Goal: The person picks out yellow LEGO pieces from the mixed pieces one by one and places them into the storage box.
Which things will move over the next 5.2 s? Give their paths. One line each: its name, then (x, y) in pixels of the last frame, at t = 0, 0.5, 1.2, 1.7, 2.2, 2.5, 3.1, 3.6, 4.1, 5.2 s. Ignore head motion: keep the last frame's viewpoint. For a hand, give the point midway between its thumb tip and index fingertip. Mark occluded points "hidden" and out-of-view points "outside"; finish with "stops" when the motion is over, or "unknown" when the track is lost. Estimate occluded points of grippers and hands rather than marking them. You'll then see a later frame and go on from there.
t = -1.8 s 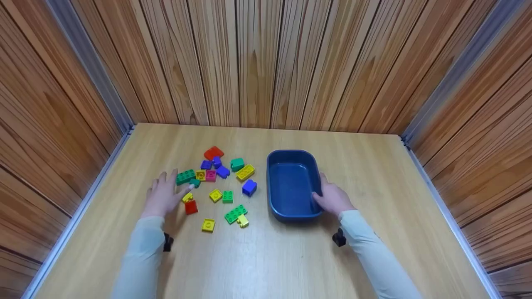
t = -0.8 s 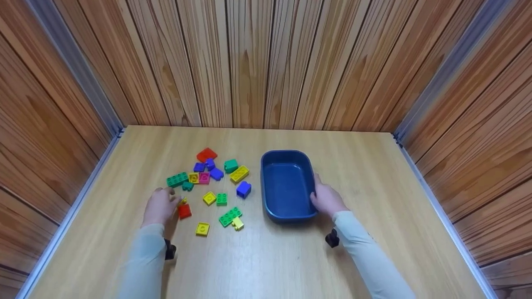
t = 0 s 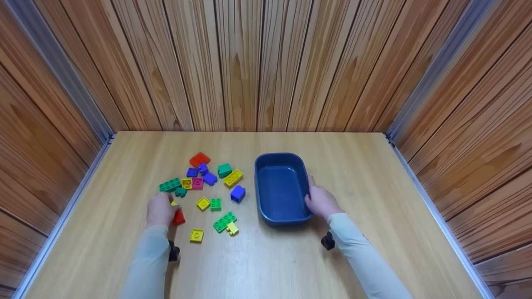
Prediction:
small yellow LEGO brick: (174, 203) (177, 200) (188, 189) (212, 177) (241, 163) (262, 161) (284, 163) (287, 172) (286, 175) hidden
left hand: (182, 204) (185, 202) (195, 188) (220, 177) (248, 164) (268, 161) (290, 163) (294, 172) (292, 176) (288, 186)

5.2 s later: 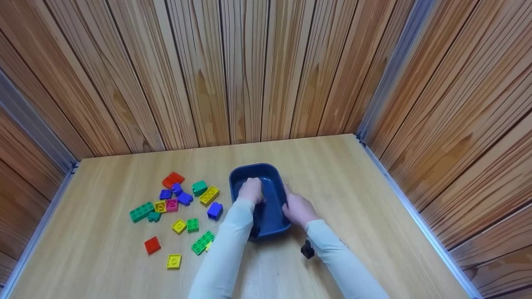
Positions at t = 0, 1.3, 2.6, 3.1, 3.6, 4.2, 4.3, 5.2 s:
left hand: (266, 196) (266, 199) (266, 188) (249, 192) (230, 201) (197, 225) (193, 232) (187, 265)

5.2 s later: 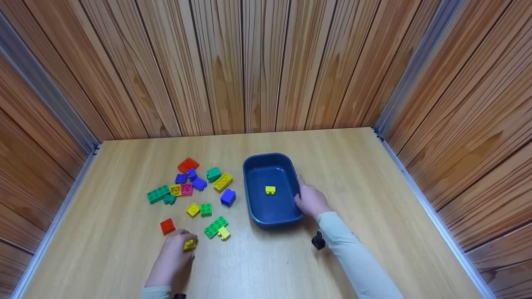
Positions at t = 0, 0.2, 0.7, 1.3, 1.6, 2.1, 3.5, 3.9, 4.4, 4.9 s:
flat yellow square LEGO piece: (190, 244) (190, 245) (190, 245) (191, 245) (195, 243) (208, 217) (262, 176) (274, 172) (280, 170) (283, 175)
left hand: (200, 247) (200, 248) (200, 249) (200, 249) (204, 246) (219, 219) (272, 179) (283, 175) (289, 174) (291, 175)

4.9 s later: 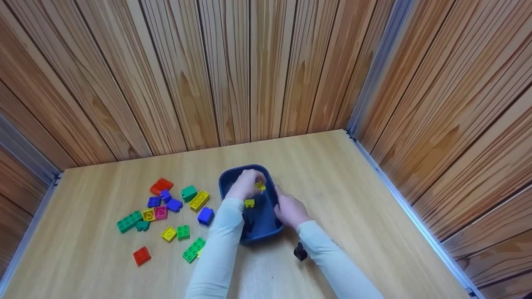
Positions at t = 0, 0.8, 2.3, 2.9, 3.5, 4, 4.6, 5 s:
flat yellow square LEGO piece: (260, 187) (265, 199) stops
left hand: (268, 186) (271, 198) (263, 184) (214, 178) (160, 200) (146, 211) (154, 210) (158, 211)

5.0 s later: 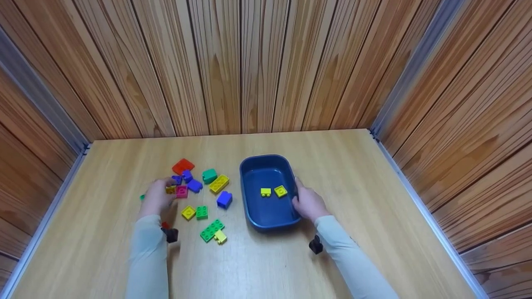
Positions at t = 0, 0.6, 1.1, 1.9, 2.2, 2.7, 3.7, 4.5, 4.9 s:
yellow square LEGO brick: (170, 189) (174, 190) (177, 195) (175, 187) (187, 181) (204, 176) (232, 168) (256, 170) (269, 170)
left hand: (179, 189) (180, 192) (179, 190) (182, 184) (196, 181) (213, 177) (242, 167) (264, 171) (277, 171)

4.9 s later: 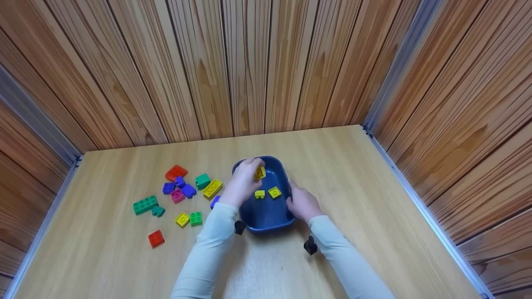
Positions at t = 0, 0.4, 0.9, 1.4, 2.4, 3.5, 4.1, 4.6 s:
yellow square LEGO brick: (260, 173) (269, 172) (267, 169) (265, 169) (261, 181) stops
left hand: (269, 174) (276, 173) (274, 168) (272, 168) (267, 178) (268, 179) (254, 175) (232, 180)

